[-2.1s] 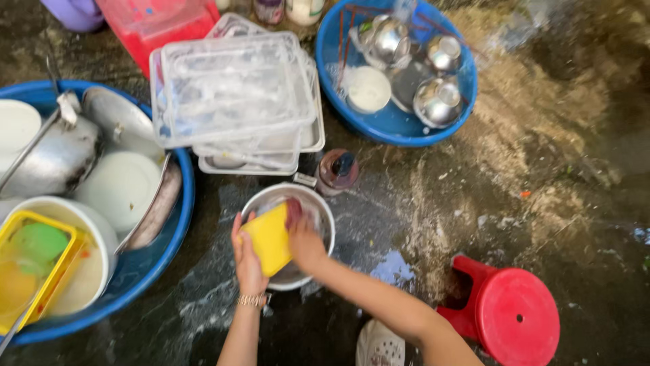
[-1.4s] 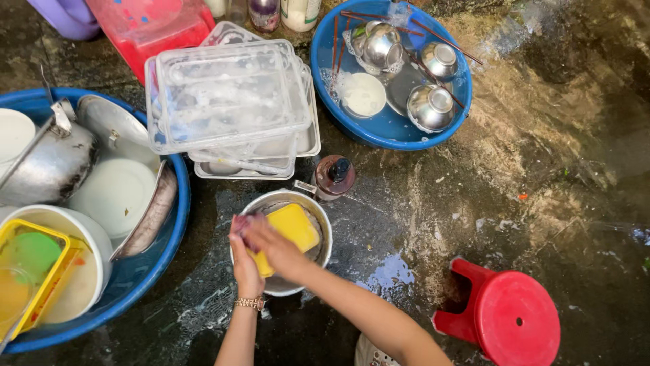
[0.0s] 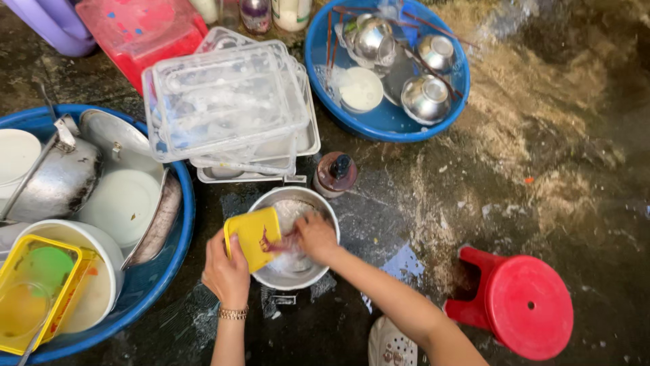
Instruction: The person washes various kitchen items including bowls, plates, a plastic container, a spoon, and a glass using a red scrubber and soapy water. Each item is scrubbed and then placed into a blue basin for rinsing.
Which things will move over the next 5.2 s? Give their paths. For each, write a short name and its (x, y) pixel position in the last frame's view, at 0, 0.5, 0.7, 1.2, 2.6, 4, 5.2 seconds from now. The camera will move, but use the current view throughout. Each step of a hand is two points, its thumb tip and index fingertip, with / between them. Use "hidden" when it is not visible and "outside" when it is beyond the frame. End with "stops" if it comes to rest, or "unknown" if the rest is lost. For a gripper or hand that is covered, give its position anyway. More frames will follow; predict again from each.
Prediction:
yellow rectangular lid: (254, 238) (251, 234) (258, 242) (273, 232) (265, 257) (267, 235) (279, 222)
red mesh scrubber: (280, 243) (274, 242) (282, 237) (259, 235) (278, 246) hidden (242, 244)
left hand: (231, 236)/(225, 229) (249, 237)/(242, 227) (246, 237)/(239, 230) (240, 243)/(245, 228) (246, 246)/(245, 239) (242, 241)/(254, 233) (252, 257)/(250, 249)
right hand: (289, 247)/(290, 236) (283, 258)/(265, 235) (272, 252)/(270, 244) (254, 253)/(248, 229) (279, 242)/(277, 235) (259, 265)/(251, 243) (221, 241)/(242, 244)

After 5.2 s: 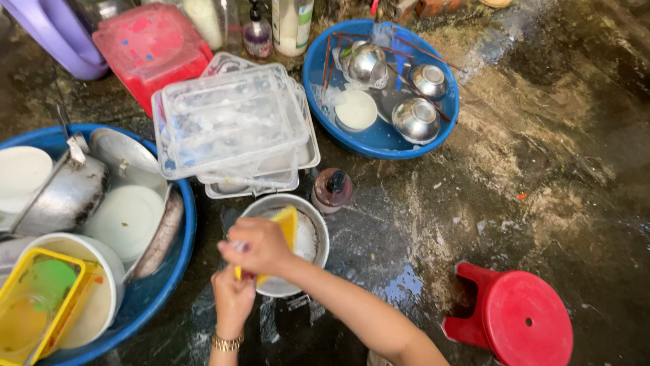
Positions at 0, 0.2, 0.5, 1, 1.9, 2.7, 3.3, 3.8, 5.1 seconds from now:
yellow rectangular lid: (279, 234) (251, 249) (237, 234) (243, 215) (214, 231) (359, 105) stops
red mesh scrubber: (244, 254) (275, 221) (273, 216) (254, 229) (284, 257) stops
yellow plastic tub: (39, 305) (39, 305) (39, 305) (39, 305) (39, 305) (39, 305) (47, 315) (48, 306) (425, 241)
round green lid: (52, 279) (52, 279) (52, 279) (52, 279) (52, 279) (52, 279) (52, 279) (52, 279) (430, 224)
left hand: (253, 264)/(251, 257) (239, 262)/(236, 254) (225, 254)/(219, 246) (241, 254)/(239, 239) (193, 263)/(187, 243) (77, 321)/(32, 324) outside outside (449, 257)/(427, 219)
right hand: (223, 247)/(243, 251) (268, 192)/(268, 201) (283, 212)/(280, 211) (253, 237)/(268, 217) (280, 213)/(267, 212) (383, 141)/(383, 136) (255, 272)/(251, 269) (58, 322)/(69, 314) (444, 251)/(439, 252)

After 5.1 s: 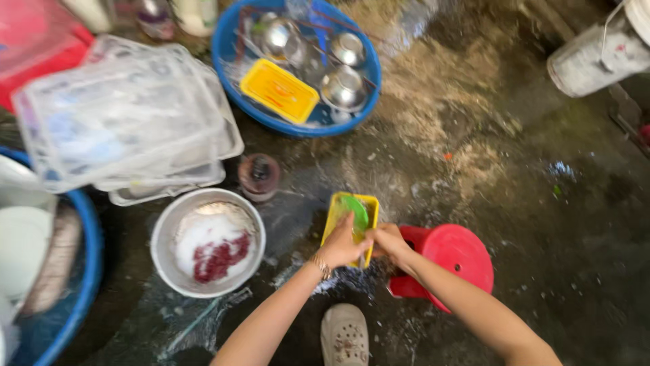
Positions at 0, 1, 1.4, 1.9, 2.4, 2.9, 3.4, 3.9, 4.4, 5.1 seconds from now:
yellow plastic tub: (350, 230) (356, 229) (358, 228) (371, 210) (376, 208) stops
round green lid: (354, 212) (320, 239) (307, 239) (312, 227) (293, 294) stops
small clear cup: hidden hidden (345, 260) (345, 260) (345, 260) (345, 260) (345, 260) (345, 260) (345, 260) (376, 249)
food scraps: hidden hidden hidden (354, 221) (354, 221) (360, 212) (365, 204) (462, 227) (441, 241) (442, 241)
left hand: (371, 242)/(350, 209) (352, 255)/(336, 239) (323, 251)/(317, 246) (304, 234)/(300, 232) (302, 243)/(295, 230) (298, 238)/(294, 225) (318, 233)/(315, 227) (337, 254)/(335, 238) (331, 271)/(340, 262) (372, 247)/(372, 233)
right hand: (368, 237)/(364, 239) (350, 239)/(364, 214) (367, 220)/(378, 203) (394, 202)/(397, 196) (338, 242)/(339, 239) (322, 231)/(323, 227) (331, 226)/(330, 223) (404, 228)/(398, 229) (389, 235)/(384, 235) (385, 257)/(382, 241)

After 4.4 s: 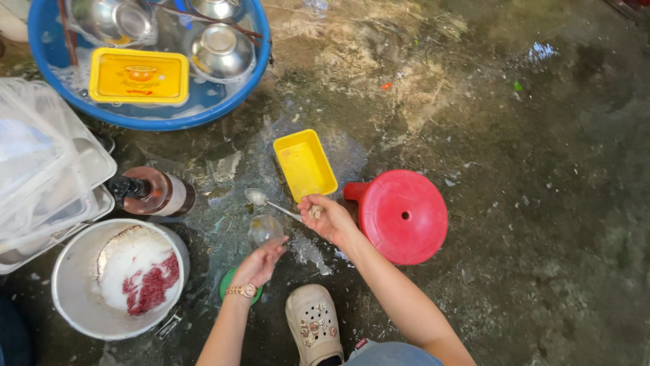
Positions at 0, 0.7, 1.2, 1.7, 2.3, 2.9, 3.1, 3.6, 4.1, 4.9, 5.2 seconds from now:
red mesh scrubber: (150, 285) (150, 285) (150, 285) (150, 285) (150, 285) (150, 285) (150, 285) (150, 285) (140, 298) (76, 301) (114, 264)
round green lid: (238, 288) (238, 288) (238, 288) (249, 291) (247, 274) (243, 263) (255, 268) (227, 277) stops
small clear cup: (265, 232) (300, 217) (373, 178) (317, 154) (256, 230) (258, 213) (257, 220) (212, 246) (230, 231) stops
metal spoon: hidden hidden hidden hidden hidden hidden hidden outside outside (15, 360) (96, 323)
food scraps: (316, 211) (302, 219) (377, 177) (311, 160) hidden hidden hidden hidden hidden hidden hidden
left hand: (275, 248)/(285, 234) (286, 221)/(286, 204) (234, 263)/(234, 257) (250, 302)/(238, 266) (242, 271)/(234, 265) (230, 275)/(230, 265) (245, 268)/(238, 254) outside outside (44, 331)/(41, 311) (117, 303)/(118, 306)
right hand: (313, 196)/(308, 197) (312, 222)/(306, 205) (376, 193)/(377, 175) (329, 162)/(314, 137) (263, 229)/(257, 213) (267, 216)/(265, 207) (265, 215)/(264, 207) (177, 280)/(159, 279) (136, 303)/(119, 271) (52, 314)/(55, 311) (95, 269)/(93, 260)

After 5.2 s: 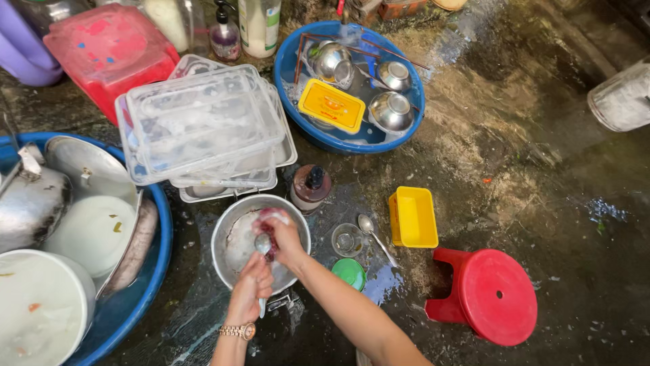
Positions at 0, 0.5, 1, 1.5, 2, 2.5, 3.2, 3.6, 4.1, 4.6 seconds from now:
red mesh scrubber: (269, 228) (273, 225) (248, 270) (267, 220) (273, 218) (251, 243) (260, 226) (270, 255) (261, 243) (261, 234)
metal spoon: (263, 264) (248, 249) (231, 248) (256, 251) (263, 246) (261, 224) (239, 240) (327, 132) (341, 106) (341, 106)
left hand: (263, 259)/(263, 261) (242, 256)/(248, 248) (234, 258)/(234, 249) (261, 273)/(259, 264) (266, 259)/(267, 255) (244, 267)/(244, 259) (231, 257)/(237, 261) (311, 134)/(303, 112) (35, 275)/(21, 252) (0, 351)/outside
right hand: (264, 224)/(263, 217) (268, 241)/(268, 226) (247, 268)/(242, 256) (263, 228)/(260, 217) (273, 217)/(265, 216) (249, 242)/(245, 234) (260, 220)/(257, 222) (254, 256)/(255, 252) (266, 269)/(243, 251) (264, 265)/(254, 243)

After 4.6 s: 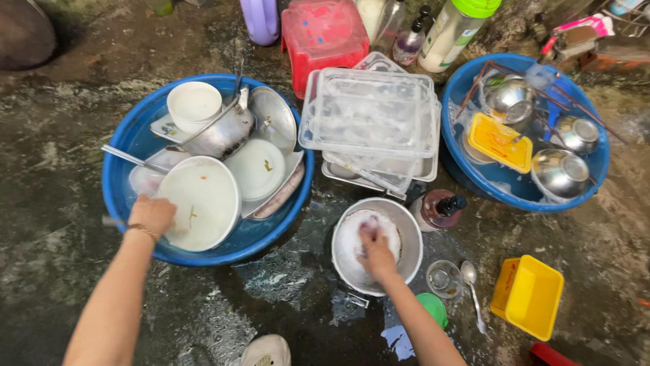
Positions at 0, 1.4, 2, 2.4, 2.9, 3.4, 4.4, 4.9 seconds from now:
red mesh scrubber: (370, 229) (385, 219) (387, 235) (388, 219) (366, 236) (369, 236) (372, 242) (375, 234)
metal spoon: (124, 224) (351, 257) (359, 230) (349, 247) (352, 239) (374, 226) (531, 135) hidden
left hand: (173, 217)/(169, 218) (351, 249)/(356, 247) (352, 238)/(355, 247) (349, 251)/(352, 258) (350, 240)/(352, 250) (343, 254)/(349, 259) (400, 182)/(407, 165) (184, 212)/(163, 200)
right hand: (362, 257)/(362, 234) (385, 214)/(387, 207) (390, 234)/(384, 224) (383, 222)/(389, 214) (370, 227)/(365, 221) (364, 228)/(359, 224) (360, 250)/(374, 236) (356, 265)/(361, 237)

